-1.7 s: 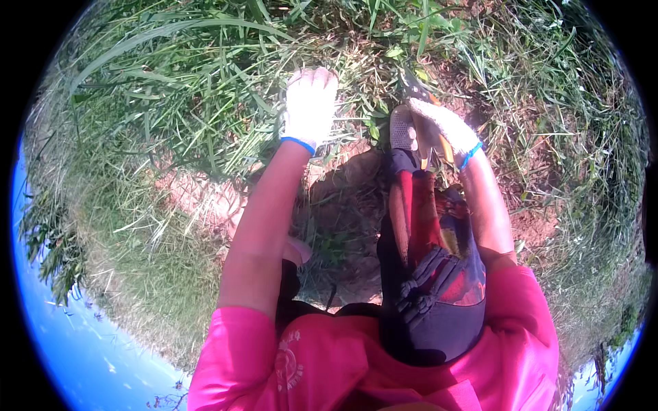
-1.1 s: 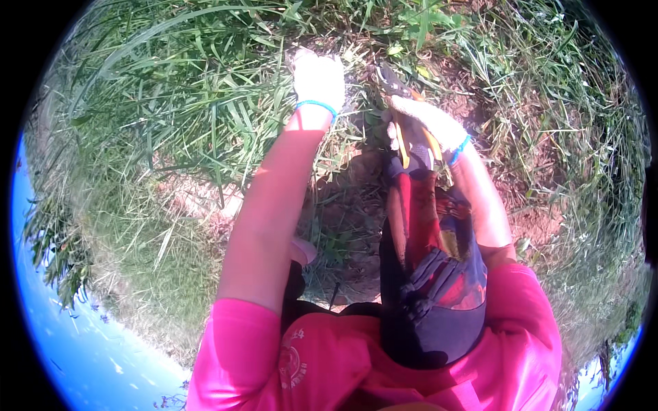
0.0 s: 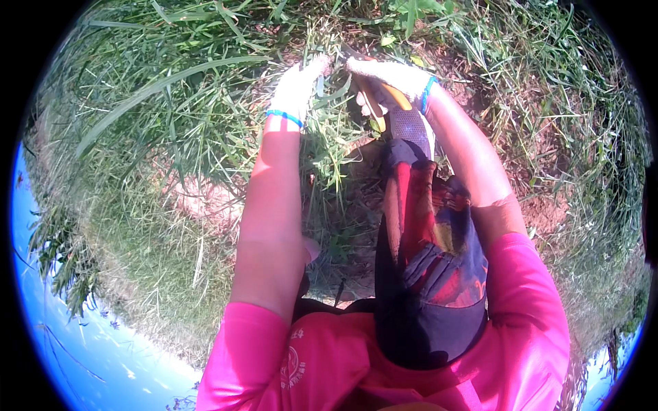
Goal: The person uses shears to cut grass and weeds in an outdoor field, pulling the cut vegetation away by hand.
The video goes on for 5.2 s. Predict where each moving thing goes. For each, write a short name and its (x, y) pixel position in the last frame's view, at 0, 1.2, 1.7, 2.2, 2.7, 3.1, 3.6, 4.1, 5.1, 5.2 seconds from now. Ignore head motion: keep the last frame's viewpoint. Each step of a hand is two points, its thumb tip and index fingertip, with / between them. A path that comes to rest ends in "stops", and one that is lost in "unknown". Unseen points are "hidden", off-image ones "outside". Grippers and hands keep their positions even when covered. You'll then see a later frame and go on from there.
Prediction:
orange-handled pruning shears: (366, 79) (392, 116) (391, 112) (365, 92) (361, 94) (358, 86) (390, 84) (349, 65) (342, 120) (342, 118)
bundle of cut grass: (325, 108) (329, 130) (324, 120) (314, 127) (317, 128) (317, 123) (287, 140) (273, 191) (327, 80) (318, 80)
left hand: (324, 57)/(325, 63) (336, 141)/(322, 116) (323, 116)/(307, 90) (322, 110)/(311, 110) (320, 108)/(299, 99) (317, 101)/(300, 92) (287, 130)/(274, 130) (283, 200)/(273, 178) (322, 54)/(315, 53) (309, 46)/(305, 47)
right hand: (352, 70)/(354, 81) (375, 111)/(383, 119) (376, 113)/(382, 127) (345, 94)/(355, 105) (338, 98)/(355, 110) (338, 88)/(349, 101) (367, 90)/(379, 104) (324, 77)/(355, 88) (335, 135)/(346, 120) (333, 132)/(348, 117)

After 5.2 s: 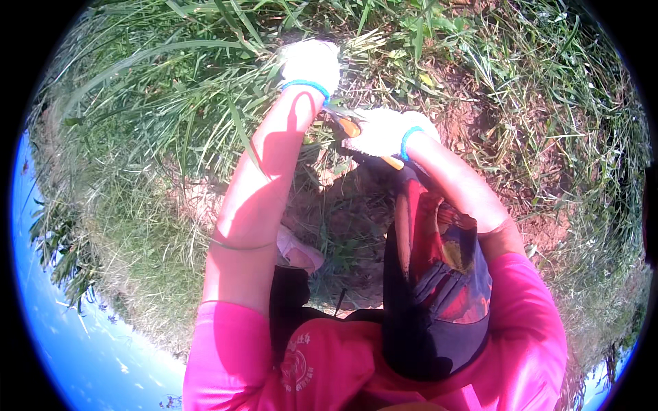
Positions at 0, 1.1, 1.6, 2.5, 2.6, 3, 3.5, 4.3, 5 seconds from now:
orange-handled pruning shears: (355, 132) (395, 94) (369, 71) (365, 68) (390, 83) (398, 102) (376, 105) (398, 100) (385, 102)
bundle of cut grass: (334, 92) (319, 95) (330, 111) (295, 129) (289, 134) (328, 121) (319, 123) (317, 143) (305, 97)
left hand: (327, 58)/(323, 59) (319, 71)/(298, 59) (344, 78)/(304, 73) (288, 127)/(298, 112) (285, 125)/(271, 120) (332, 105)/(302, 73) (326, 97)/(326, 100) (299, 140)/(292, 121) (285, 71)/(285, 66)
right hand: (345, 145)/(361, 131) (377, 95)/(376, 95) (348, 60)/(355, 71) (343, 72)/(360, 84) (367, 85)/(385, 102) (379, 104)/(378, 101) (355, 111)/(358, 118) (387, 101)/(390, 112) (369, 107)/(373, 120)

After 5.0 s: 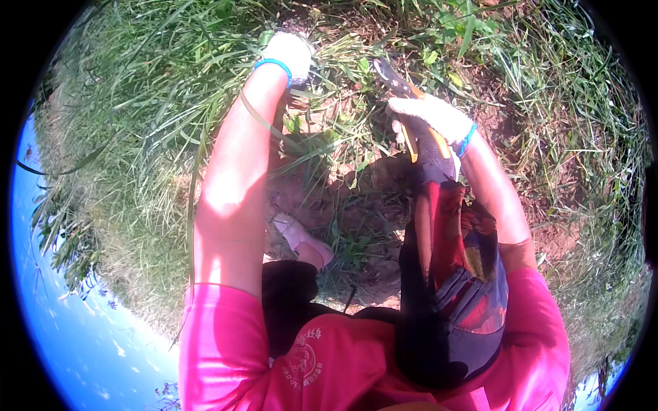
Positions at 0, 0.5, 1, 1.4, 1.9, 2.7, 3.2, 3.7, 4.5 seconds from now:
orange-handled pruning shears: (409, 99) (400, 97) (375, 70) (411, 105) (408, 107) (358, 66) (370, 75) (398, 92) (369, 58)
bundle of cut grass: (321, 87) (330, 92) (347, 125) (332, 177) (337, 97) (326, 109) (345, 134) (317, 87) (322, 97)
left hand: (301, 60)/(301, 54) (328, 87)/(317, 72) (341, 127)/(328, 113) (326, 194)/(311, 162) (319, 75)/(317, 58) (310, 104)/(297, 79) (330, 134)/(326, 109) (284, 55)/(287, 30) (294, 71)/(290, 67)
right hand: (393, 103)/(395, 116) (380, 96)/(385, 110) (361, 81)/(368, 83) (390, 117)/(407, 129) (388, 114)/(397, 128) (332, 69)/(335, 73) (359, 88)/(368, 92) (381, 102)/(389, 108) (349, 70)/(370, 82)

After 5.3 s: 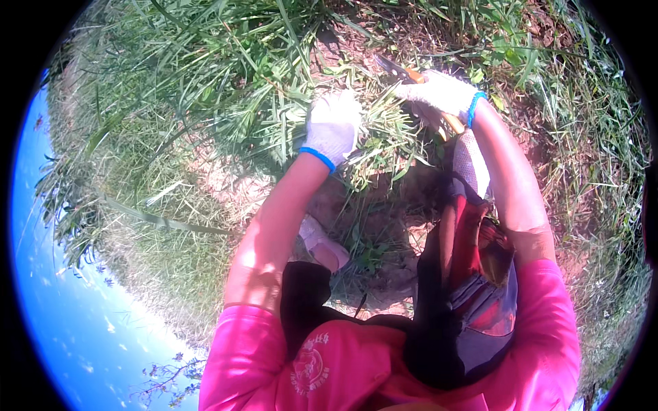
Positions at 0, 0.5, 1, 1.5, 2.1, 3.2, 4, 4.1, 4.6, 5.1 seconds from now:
orange-handled pruning shears: (414, 82) (446, 114) (425, 128) (406, 95) (421, 129) (418, 146) (421, 136) (428, 129) (438, 154) (449, 151)
bundle of cut grass: (375, 134) (361, 124) (353, 128) (359, 146) (358, 163) (388, 183) (377, 188) stops
left hand: (350, 118)/(349, 112) (356, 118)/(313, 94) (341, 120)/(330, 109) (358, 140)/(366, 137) (351, 135)/(358, 136) (399, 168)/(404, 161) (383, 183)/(385, 176) (381, 182)/(388, 174) (374, 178)/(383, 172) (370, 177)/(380, 174)
right hand: (394, 93)/(420, 110) (430, 119)/(442, 139) (407, 135)/(425, 157) (388, 95)/(405, 114) (398, 132)/(414, 150) (408, 159)/(419, 161) (404, 146)/(429, 156) (412, 140)/(433, 139) (422, 159)/(431, 168) (435, 165)/(460, 165)

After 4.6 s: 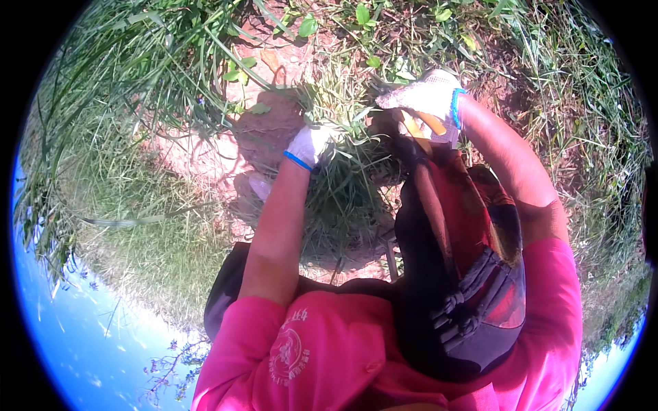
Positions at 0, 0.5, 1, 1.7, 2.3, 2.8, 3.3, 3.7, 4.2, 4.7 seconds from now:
orange-handled pruning shears: (403, 99) (416, 95) (401, 106) (402, 84) (384, 85) (350, 32) (329, 50) (396, 64) (392, 85) (352, 100)
bundle of cut grass: (339, 139) (341, 144) (341, 147) (305, 137) (269, 146) (273, 155) (284, 159) (312, 166) (331, 168) (302, 163)
left hand: (335, 129)/(345, 123) (331, 129)/(342, 125) (335, 122)/(344, 116) (298, 120)/(301, 115) (273, 102)/(277, 96) (260, 119)/(267, 113) (270, 128)/(280, 124) (310, 158)/(317, 154) (324, 164)/(326, 155) (304, 149)/(297, 119)
right hand: (385, 104)/(396, 115) (400, 110)/(429, 111) (381, 112)/(387, 117) (384, 97)/(409, 111) (367, 99)/(390, 111) (327, 53)/(347, 51) (312, 68)/(327, 72) (372, 78)/(390, 84) (370, 106)/(398, 113) (341, 119)/(347, 115)

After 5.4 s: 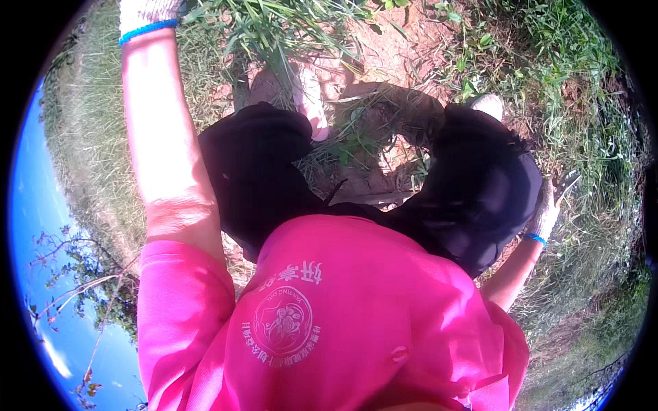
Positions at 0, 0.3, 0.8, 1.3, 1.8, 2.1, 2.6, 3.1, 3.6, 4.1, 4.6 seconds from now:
orange-handled pruning shears: (556, 197) (544, 244) hidden hidden hidden (531, 239) (520, 207) (533, 122) (528, 87) (515, 72) (519, 85)
bundle of cut grass: (211, 12) (116, 161) (142, 300) (229, 222) (253, 195) (253, 195) hidden hidden hidden hidden hidden
left hand: (188, 10)/(169, 3) (84, 144)/(78, 153) (144, 289)/(141, 290) (241, 193)/(231, 184) (261, 177)/(257, 169) (242, 181)/(240, 173) (219, 70)/(219, 53) (457, 62)/(474, 58) (537, 77)/(551, 80) (494, 42)/(511, 35) (500, 50)/(499, 41)
right hand: (547, 178)/(543, 180) (543, 224)/(534, 226) (554, 217)/(540, 225) (548, 230)/(535, 239) (534, 247)/(522, 255) (523, 227)/(512, 233) (513, 192)/(508, 198) (532, 113)/(523, 111) (525, 79)/(526, 86) (513, 72)/(512, 84) (523, 76)/(510, 79)

